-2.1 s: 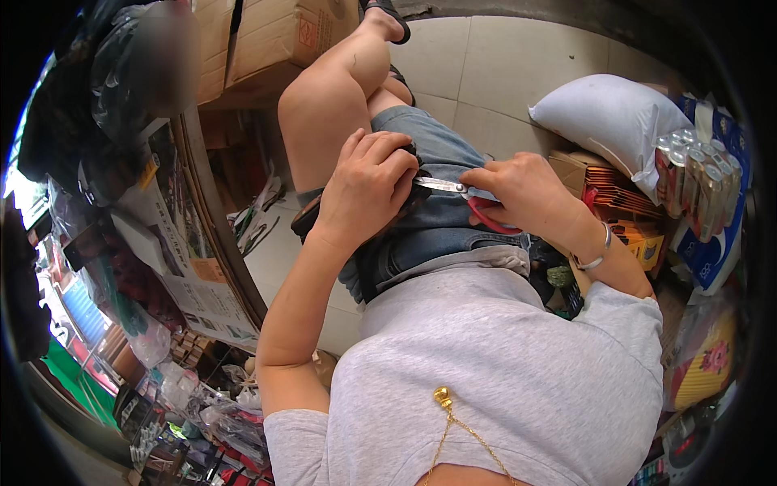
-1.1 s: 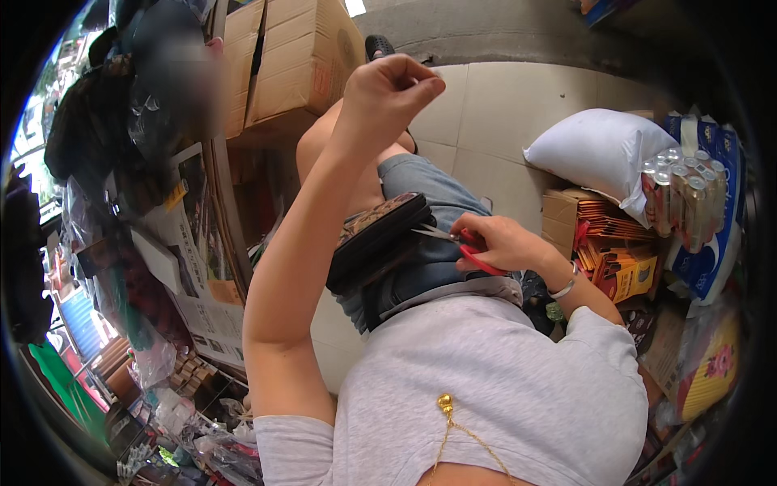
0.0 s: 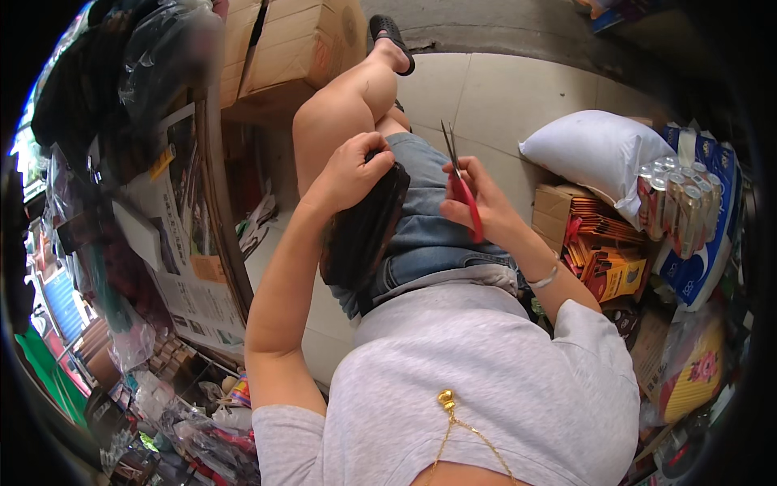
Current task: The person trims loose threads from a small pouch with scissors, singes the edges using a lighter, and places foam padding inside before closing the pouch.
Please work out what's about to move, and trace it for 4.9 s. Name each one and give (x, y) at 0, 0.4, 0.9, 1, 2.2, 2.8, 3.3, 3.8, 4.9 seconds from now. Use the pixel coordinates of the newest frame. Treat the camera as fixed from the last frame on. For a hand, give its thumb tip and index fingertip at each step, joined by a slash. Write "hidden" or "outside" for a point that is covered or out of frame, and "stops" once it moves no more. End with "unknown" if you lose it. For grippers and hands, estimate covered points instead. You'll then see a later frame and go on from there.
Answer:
black and camouflage zip pouch: (365, 225) (361, 235) (349, 237) stops
red-handled scissors: (459, 180) (413, 168) (386, 159) (387, 160) (381, 238) (394, 219) (387, 207) (384, 201) (394, 210)
left hand: (392, 159)/(386, 161) (366, 173)/(356, 170) (334, 184)/(335, 171) (341, 184)/(337, 173) (341, 169)/(334, 167) (342, 176)/(350, 164) (339, 176)/(337, 170) (337, 178)/(335, 171) (339, 169)/(337, 164)
right hand: (432, 211)/(440, 175) (391, 195)/(399, 155) (374, 191)/(370, 152) (374, 190)/(370, 153) (377, 234)/(368, 248) (387, 211)/(383, 231) (375, 200)/(378, 220) (369, 196)/(372, 215) (390, 201)/(382, 219)

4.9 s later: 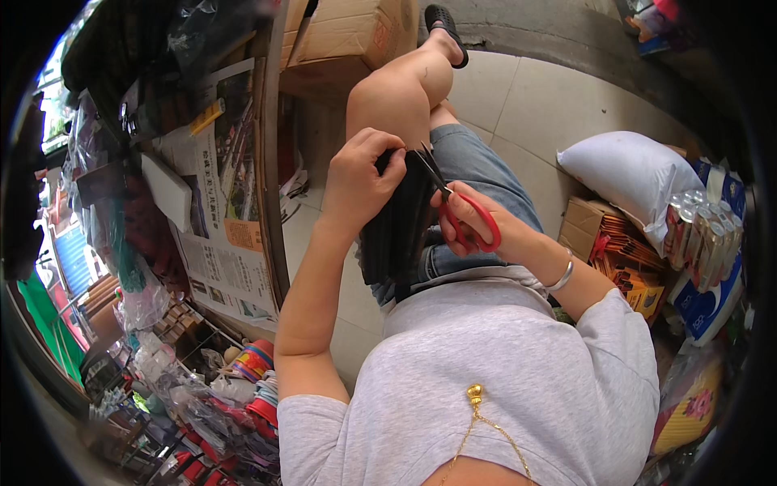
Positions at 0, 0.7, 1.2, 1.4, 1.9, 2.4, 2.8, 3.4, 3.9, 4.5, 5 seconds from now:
black and camouflage zip pouch: (396, 221) (403, 221) (403, 223) (402, 222) (398, 218) (385, 215) (400, 216) (401, 215) (403, 194) (456, 174) (453, 180)
red-handled scissors: (450, 199) (456, 187) (456, 185) (454, 187) (465, 197) (453, 203) (444, 186) (449, 184) (455, 133) (514, 124) (505, 135)
left hand: (399, 150)/(398, 145) (407, 146)/(407, 142) (407, 146)/(407, 144) (405, 145)/(404, 140) (390, 144)/(391, 141) (370, 139)/(375, 137) (417, 102)/(413, 103) (432, 133)/(416, 76) (358, 175)/(363, 120) (407, 128)/(431, 88) (417, 136)/(432, 106)
right hand: (450, 189)/(435, 207) (455, 164)/(445, 200) (457, 163)/(446, 197) (458, 166)/(440, 199) (465, 170)/(448, 210) (453, 197)/(437, 212) (410, 206)/(433, 168) (416, 205)/(437, 168) (440, 158)/(431, 131) (505, 141)/(484, 134) (494, 144)/(480, 140)

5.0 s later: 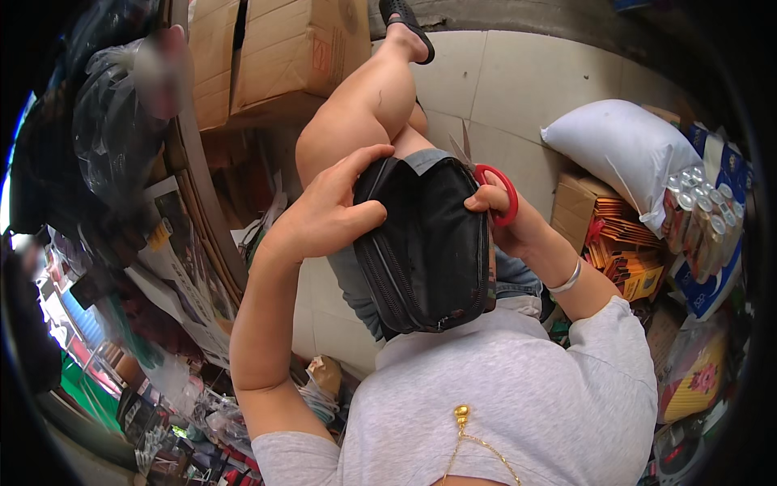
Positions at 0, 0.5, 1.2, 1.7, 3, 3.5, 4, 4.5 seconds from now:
red-handled scissors: (478, 176) (480, 173) (458, 184) (465, 180) (458, 184) (444, 185) (456, 186) (455, 186)
left hand: (376, 208)/(389, 155) (357, 225)/(378, 154) (407, 199)/(405, 194) (413, 194)/(410, 192) (376, 218)/(386, 180) (392, 199)/(392, 194) (403, 192)/(401, 187) (401, 189)/(399, 183)
right hand: (466, 195)/(451, 181) (471, 204)/(448, 182) (441, 215)/(442, 176) (445, 209)/(447, 172) (445, 217)/(438, 176) (425, 221)/(428, 175) (438, 216)/(436, 176) (437, 217)/(441, 171)

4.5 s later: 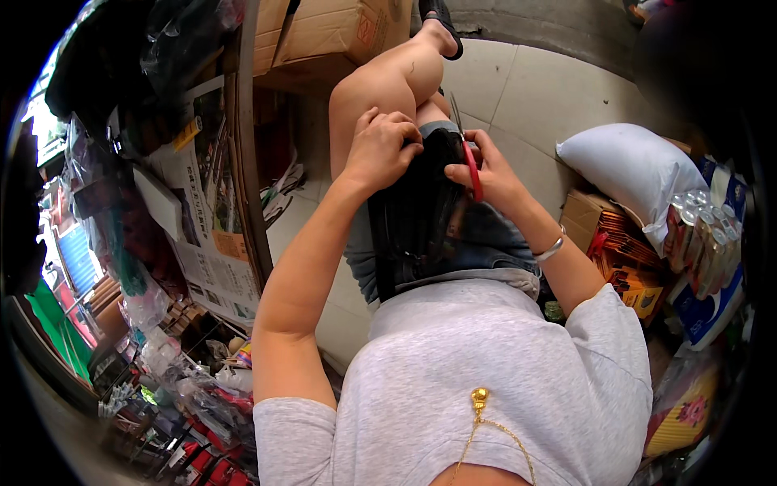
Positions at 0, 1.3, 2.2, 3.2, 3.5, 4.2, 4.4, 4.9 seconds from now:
black and camouflage zip pouch: (425, 200) (438, 195) (436, 205) (437, 202) (436, 201) (437, 187) stops
red-handled scissors: (466, 149) (479, 191) hidden hidden hidden (469, 196) stops
left hand: (416, 149)/(415, 144) (421, 147)/(421, 143) (431, 140)/(433, 140) (419, 142)/(418, 139) (416, 143)/(419, 136) (450, 24)/(445, 28) (460, 11)/outside (395, 65)/(393, 44)
right hand: (446, 172)/(455, 138) (489, 200)/(483, 185) (475, 163)/(481, 158) (464, 171)/(462, 162) (462, 169)/(461, 158) (475, 206)/(476, 187) stops

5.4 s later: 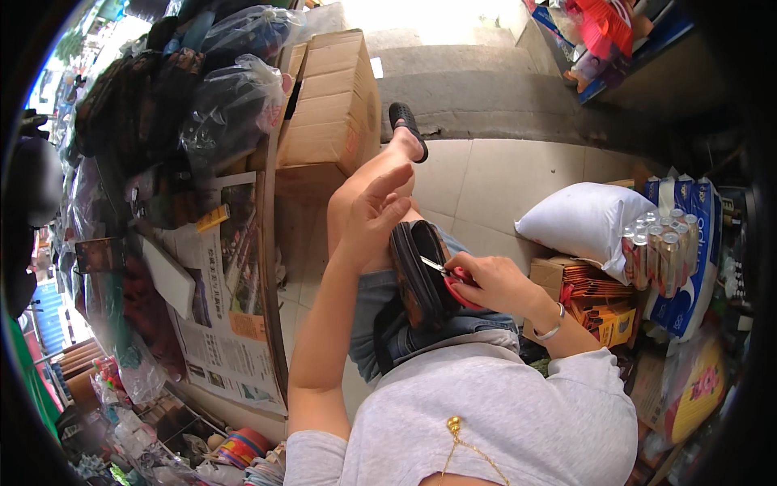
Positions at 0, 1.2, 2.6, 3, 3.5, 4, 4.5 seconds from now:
black and camouflage zip pouch: (424, 273) (440, 292) (410, 273) (414, 269) (420, 294) (409, 266) (406, 273)
red-handled scissors: (450, 277) (457, 289) (458, 163) (322, 219) (218, 326) (224, 323) (224, 323)
yellow lighter: (211, 219) (211, 219) (211, 219) (211, 219) (211, 219) (214, 217) (313, 239)
left hand: (408, 199)/(405, 166) (470, 272)/(458, 263) (434, 325)/(425, 306) (445, 317)/(438, 298) (438, 314)/(430, 295) (441, 310)/(433, 289) (409, 319)/(425, 300)
right hand: (453, 285)/(453, 269) (452, 287)/(453, 271) (443, 158)/(440, 155) (337, 227)/(314, 208) (232, 318)/(216, 308) (235, 218)/(221, 213) (333, 239)/(314, 230)

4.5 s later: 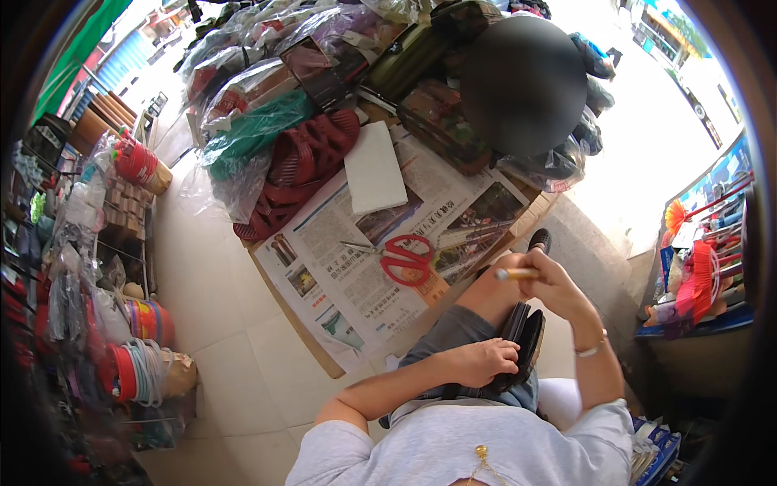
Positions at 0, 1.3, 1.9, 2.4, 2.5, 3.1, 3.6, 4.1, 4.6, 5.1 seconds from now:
black and camouflage zip pouch: (518, 345) (518, 362) (518, 366) (522, 370) (520, 369) (515, 373) (514, 369) (514, 367) (516, 367) (508, 374)
yellow lighter: (518, 275) (562, 384) (566, 385) (563, 383) (562, 384) (555, 398) (554, 398) (552, 399) (568, 390) (556, 379)
left hand: (490, 377)/(514, 372) (535, 389)/(547, 371) (526, 384)/(536, 367) (509, 374)/(517, 353) (501, 370)/(509, 348) (478, 362)/(488, 349) (472, 359)/(480, 348) (475, 352)/(476, 342) (507, 345)/(507, 338) (491, 353)/(488, 349)
right hand: (526, 286)/(520, 270) (549, 374)/(550, 367) (550, 386)/(551, 381) (544, 396)/(550, 388) (542, 401)/(549, 392) (533, 417)/(545, 399) (535, 412)/(545, 398) (532, 405)/(541, 397) (548, 392)/(549, 389) (544, 381)/(544, 380)

